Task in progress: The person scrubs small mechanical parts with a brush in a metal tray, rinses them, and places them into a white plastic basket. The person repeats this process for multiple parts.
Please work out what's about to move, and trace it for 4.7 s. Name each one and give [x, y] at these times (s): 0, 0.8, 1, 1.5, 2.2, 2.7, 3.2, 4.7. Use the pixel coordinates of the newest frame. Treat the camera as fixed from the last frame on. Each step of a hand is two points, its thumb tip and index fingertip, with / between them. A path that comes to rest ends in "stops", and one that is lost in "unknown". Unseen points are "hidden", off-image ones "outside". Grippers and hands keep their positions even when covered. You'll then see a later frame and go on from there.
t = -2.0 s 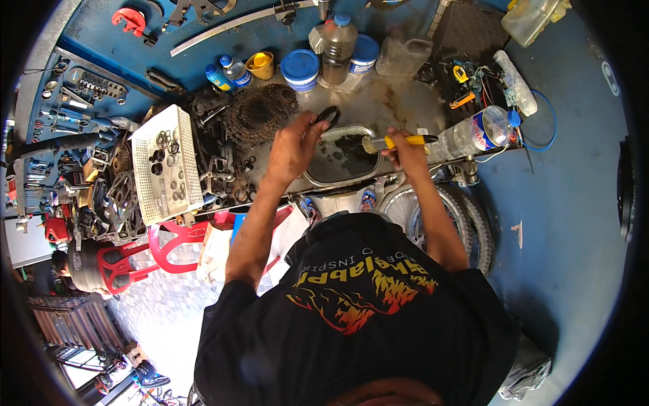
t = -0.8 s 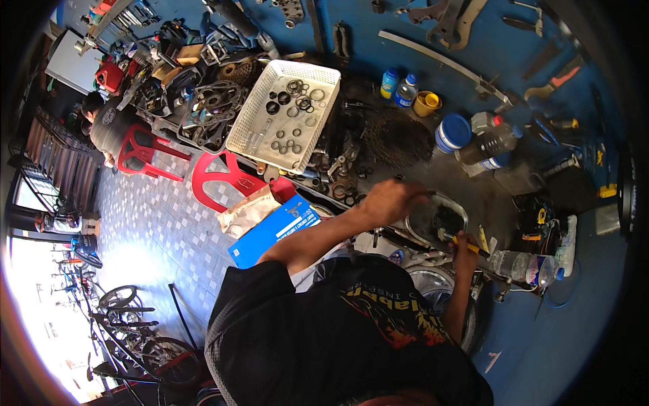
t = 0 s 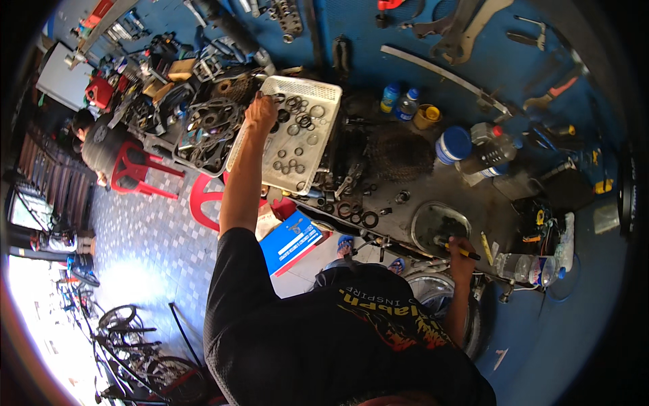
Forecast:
yellow-handled brush: [459, 251] [465, 248] [465, 247] [463, 245] [468, 241] [471, 235] [460, 255] [469, 235]
black cylindrical freehub body: [403, 197] [403, 197] [403, 197] [403, 197] [433, 206] [446, 213] [447, 219] [437, 216]
left hand: [275, 104]/[272, 104] [357, 151]/[356, 143] [379, 194]/[381, 182] [382, 207]/[378, 187] [426, 196]/[432, 200] [441, 202]/[443, 209] [445, 206]/[443, 215] [441, 226]/[440, 213]
right hand: [453, 240]/[452, 246] [458, 241]/[459, 240] [457, 241]/[459, 239] [455, 243]/[460, 235] [461, 235]/[462, 233] [469, 228]/[466, 225] [457, 246]/[459, 238] [462, 230]/[460, 227]

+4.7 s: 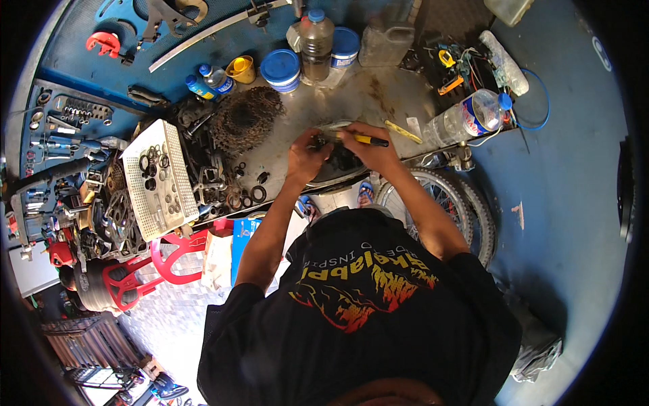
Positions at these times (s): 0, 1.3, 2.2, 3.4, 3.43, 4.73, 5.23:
yellow-handled brush: [357, 138] [365, 141] [354, 149] [348, 159] [350, 152] [353, 147] [359, 141]
left hand: [330, 147]/[323, 136] [323, 155]/[317, 146] [323, 154]/[315, 149] [318, 154]/[314, 147] [319, 156]/[315, 147] [319, 154]/[314, 150] [312, 149]/[308, 144]
right hand: [343, 140]/[342, 137] [346, 144]/[352, 145] [337, 146]/[342, 148] [331, 155]/[333, 147] [333, 154]/[334, 146] [334, 149]/[336, 143] [339, 132]/[342, 141]

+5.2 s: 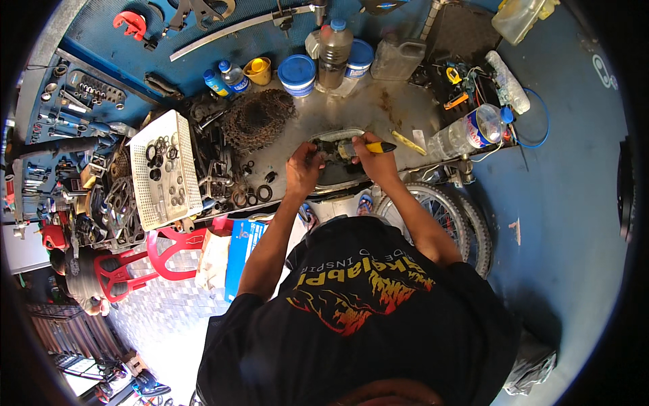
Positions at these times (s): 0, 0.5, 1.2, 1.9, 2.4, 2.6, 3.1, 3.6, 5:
yellow-handled brush: [367, 148] [367, 150] [376, 144] [361, 148] [362, 147] [364, 153] [358, 140] [355, 140] [357, 117]
right hand: [349, 138]/[351, 148] [354, 143]/[356, 150] [359, 141]/[362, 146] [342, 146]/[347, 146] [347, 147]/[351, 142] [354, 156]/[354, 144] [344, 146]/[347, 138] [338, 140]/[342, 133] [343, 122]/[347, 118]

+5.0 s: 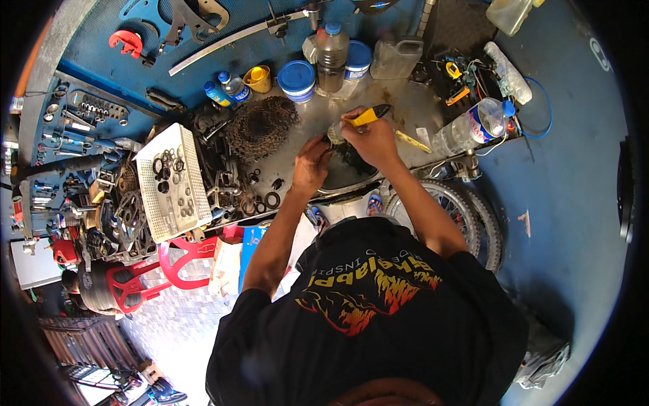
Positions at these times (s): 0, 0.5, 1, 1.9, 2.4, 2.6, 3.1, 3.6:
yellow-handled brush: [359, 120] [366, 155] [357, 141] [364, 157] [361, 138] [355, 143] [365, 138] [361, 156]
right hand: [345, 126]/[350, 121] [360, 161]/[364, 147] [341, 144]/[343, 132] [355, 162]/[360, 150] [339, 132]/[343, 140] [343, 132]/[347, 139] [345, 131]/[351, 139] [351, 160]/[354, 152]

